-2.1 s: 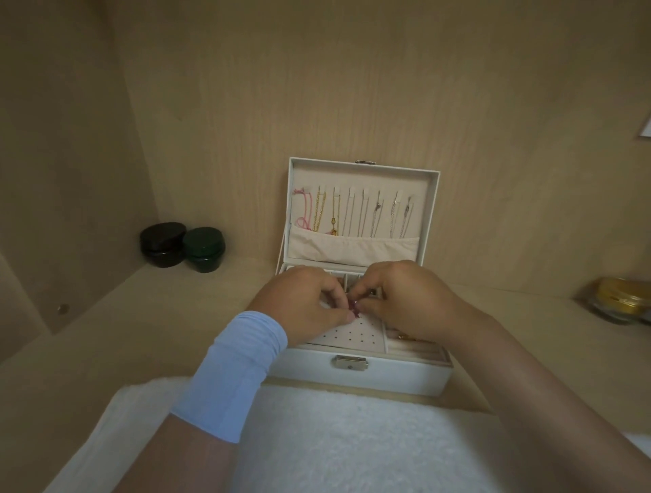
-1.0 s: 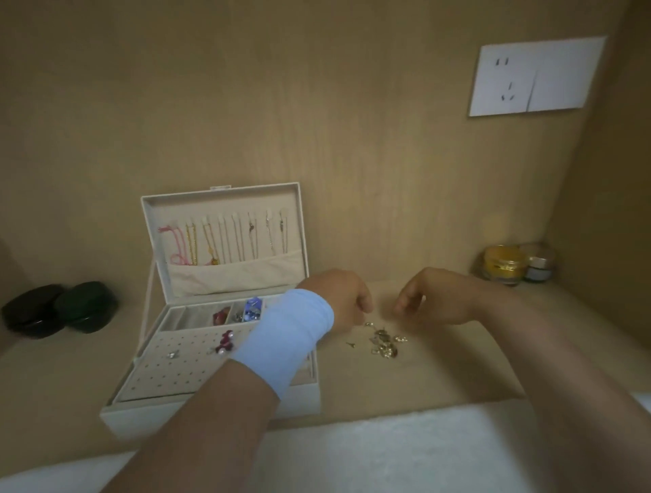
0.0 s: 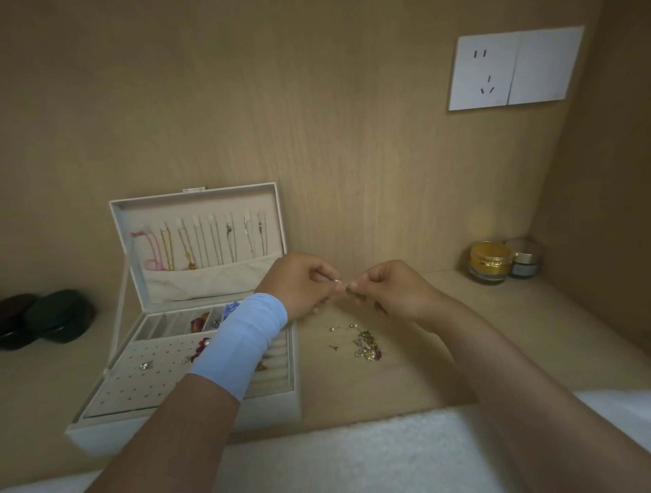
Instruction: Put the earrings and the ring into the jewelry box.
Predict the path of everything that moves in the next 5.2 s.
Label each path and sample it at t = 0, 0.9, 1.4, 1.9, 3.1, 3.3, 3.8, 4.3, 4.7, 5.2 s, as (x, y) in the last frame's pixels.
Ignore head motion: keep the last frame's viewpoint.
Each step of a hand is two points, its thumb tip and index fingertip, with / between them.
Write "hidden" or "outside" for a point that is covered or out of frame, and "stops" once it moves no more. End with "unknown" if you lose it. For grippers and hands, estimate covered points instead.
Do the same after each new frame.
small round silver stud earring: (350, 288) (248, 283) (207, 370) (217, 372) stops
gold flower earring: (338, 282) (237, 287) (210, 300) (182, 315) (126, 312) (120, 317) (128, 350) (120, 345) (111, 316) (132, 320)
left hand: (343, 288)/(341, 282) (228, 292)/(238, 288) (167, 301)/(192, 307) (173, 323)/(192, 310) (121, 318)/(127, 315) (113, 319)/(121, 318) (106, 339)/(110, 337) (118, 350)/(121, 339) (109, 326)/(109, 313) (126, 328)/(127, 331)
right hand: (350, 286)/(355, 299) (247, 287)/(245, 282) (202, 373)/(205, 369) (214, 371)/(213, 370) (109, 328)/(111, 309) (111, 328)/(111, 319) (130, 344)/(124, 348) (121, 348)/(118, 347) (103, 324)/(113, 308) (128, 332)/(130, 317)

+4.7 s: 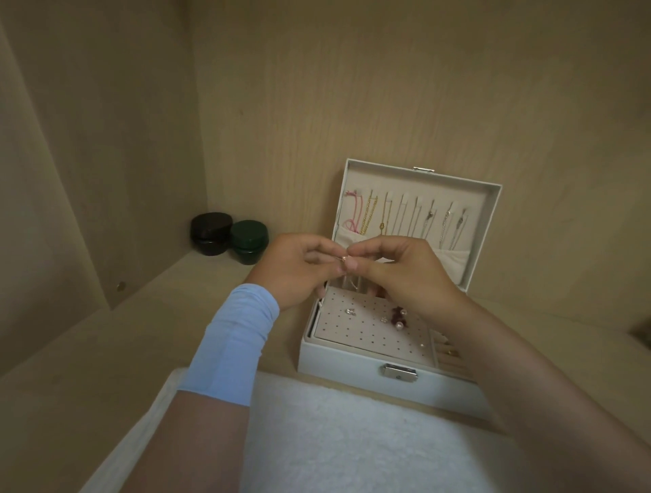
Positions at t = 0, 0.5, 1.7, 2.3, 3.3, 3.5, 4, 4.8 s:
gold flower earring: (345, 259) (349, 269) (363, 261) (345, 278) (337, 291) stops
left hand: (346, 267)/(347, 256) (344, 273)/(347, 276) (361, 262)/(364, 261) (343, 275)/(343, 282) (335, 290)/(340, 286) (338, 281)/(341, 275) (525, 308)/(527, 309) (515, 345)/(522, 343)
right hand: (346, 264)/(349, 253) (348, 277)/(350, 265) (367, 255)/(366, 264) (350, 278)/(344, 272) (344, 282)/(339, 281) (398, 270)/(391, 269) (547, 328)/(535, 323) (542, 357)/(540, 353)

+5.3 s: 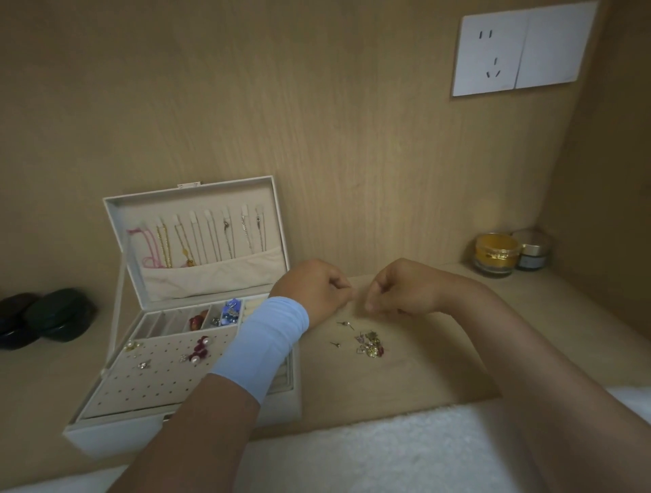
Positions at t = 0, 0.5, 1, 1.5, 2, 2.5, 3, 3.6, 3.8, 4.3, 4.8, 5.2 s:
gold square earring: hidden (365, 332) (272, 286) (160, 294) (156, 322) (165, 344) (162, 345) (150, 349) stops
gold square earring: (352, 291) (343, 284) hidden hidden hidden hidden hidden hidden hidden (128, 321) (138, 307) (138, 311)
left hand: (357, 291)/(351, 297) (337, 285)/(348, 283) (269, 295)/(274, 291) (142, 300)/(149, 318) (116, 323)/(128, 329) (101, 320)/(123, 313) (108, 322)/(124, 313) (102, 319)/(115, 312) (103, 323)/(117, 313) (118, 317)/(129, 320) (132, 320)/(138, 308) (132, 319)/(131, 309)
right hand: (365, 308)/(367, 311) (362, 329)/(372, 332) (267, 276)/(266, 286) (160, 305)/(143, 295) (145, 325)/(144, 326) (157, 343)/(163, 350) (157, 344)/(157, 348) (142, 350)/(146, 353) (142, 353)/(145, 358) (113, 334)/(98, 326) (134, 311)/(131, 309) (130, 319)/(128, 315)

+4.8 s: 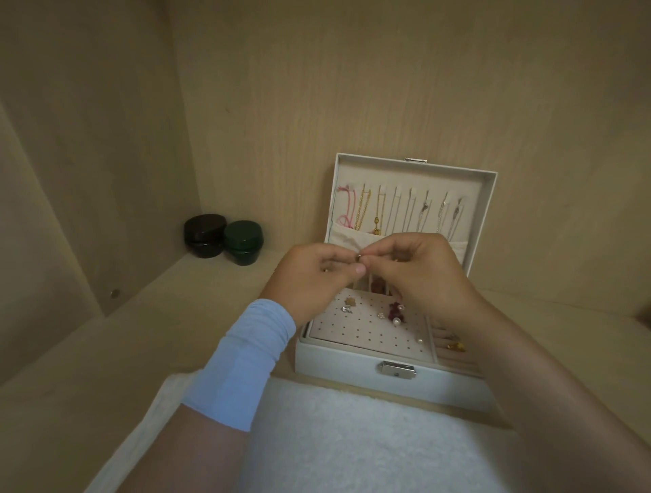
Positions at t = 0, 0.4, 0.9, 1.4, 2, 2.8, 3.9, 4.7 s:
gold square earring: (360, 257) (359, 261) (356, 298) (363, 304) stops
small red and gold earring: hidden hidden hidden hidden hidden (554, 305) (575, 304) (404, 277)
small round silver stud earring: hidden hidden hidden hidden (518, 336) (541, 301) hidden hidden
left hand: (363, 267)/(363, 258) (360, 266)/(361, 257) (331, 285)/(356, 292) (353, 282)/(367, 282) (527, 310)/(531, 316) (533, 306)/(538, 300) (554, 297)/(547, 298) (396, 275)/(402, 280)
right hand: (364, 260)/(363, 257) (360, 266)/(358, 261) (363, 293)/(362, 296) (394, 270)/(388, 275) (528, 336)/(522, 333) (538, 304)/(535, 307) (557, 302)/(554, 286) (402, 279)/(398, 275)

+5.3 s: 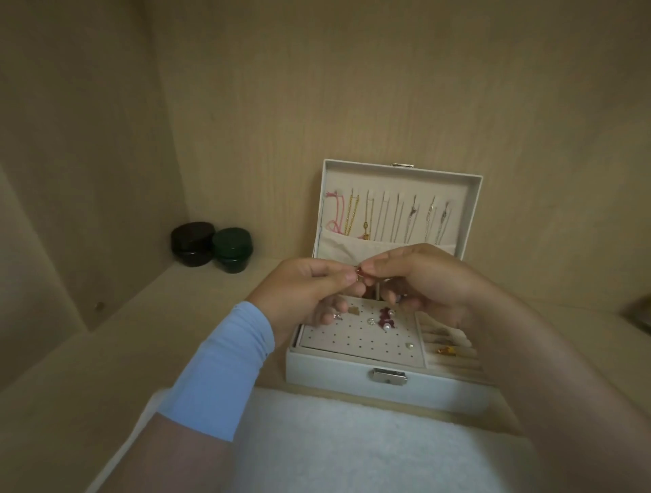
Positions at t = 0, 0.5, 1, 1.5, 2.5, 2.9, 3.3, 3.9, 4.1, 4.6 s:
small red and gold earring: (359, 271) (349, 261) (340, 287) (306, 322) (310, 329) stops
small round silver stud earring: hidden hidden hidden hidden (341, 268) (383, 310) (413, 349) stops
left hand: (355, 277)/(362, 278) (348, 262)/(354, 282) (317, 265)/(326, 273) (297, 290)/(297, 303) (335, 269)/(342, 269) (360, 295)/(368, 291) (405, 349)/(410, 343) (400, 348)/(406, 342) (431, 326)/(440, 323) (530, 347)/(534, 350)
right hand: (362, 271)/(356, 277) (349, 265)/(348, 259) (341, 287)/(339, 291) (308, 325)/(299, 323) (338, 274)/(333, 265) (382, 315)/(378, 309) (416, 354)/(408, 349) (414, 358)/(405, 347) (468, 299)/(467, 296) (559, 394)/(541, 374)

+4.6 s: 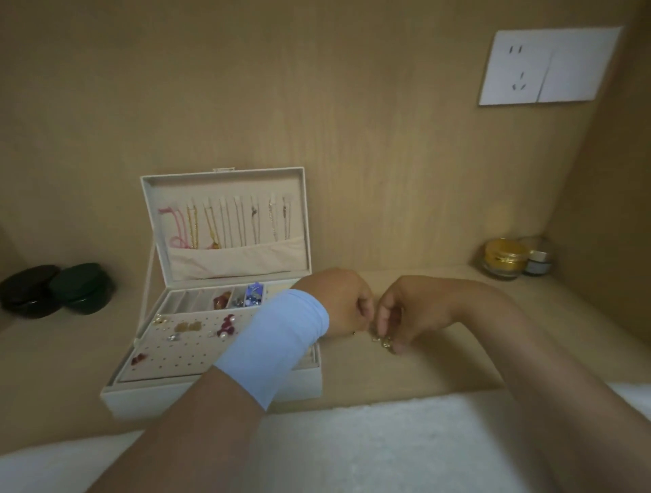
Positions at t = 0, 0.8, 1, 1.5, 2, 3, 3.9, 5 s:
gold dangling earring: (384, 343) (358, 279) (352, 273) (304, 277) (225, 309) (161, 303) hidden hidden
tiny stud earring: (358, 313) (358, 313) (356, 310) (327, 275) (233, 287) (219, 348) (224, 353) (224, 353)
left hand: (365, 318)/(371, 319) (362, 277)/(358, 273) (351, 273)/(353, 267) (304, 271)/(305, 275) (228, 292)/(235, 297) (156, 282)/(182, 285) (243, 303)/(257, 311) (182, 294)/(195, 305)
right hand: (396, 354)/(381, 339) (361, 272)/(363, 292) (359, 313)/(361, 312) (329, 274)/(329, 279) (241, 288)/(235, 292) (219, 341)/(227, 340) (360, 328)/(357, 327) (184, 298)/(177, 293)

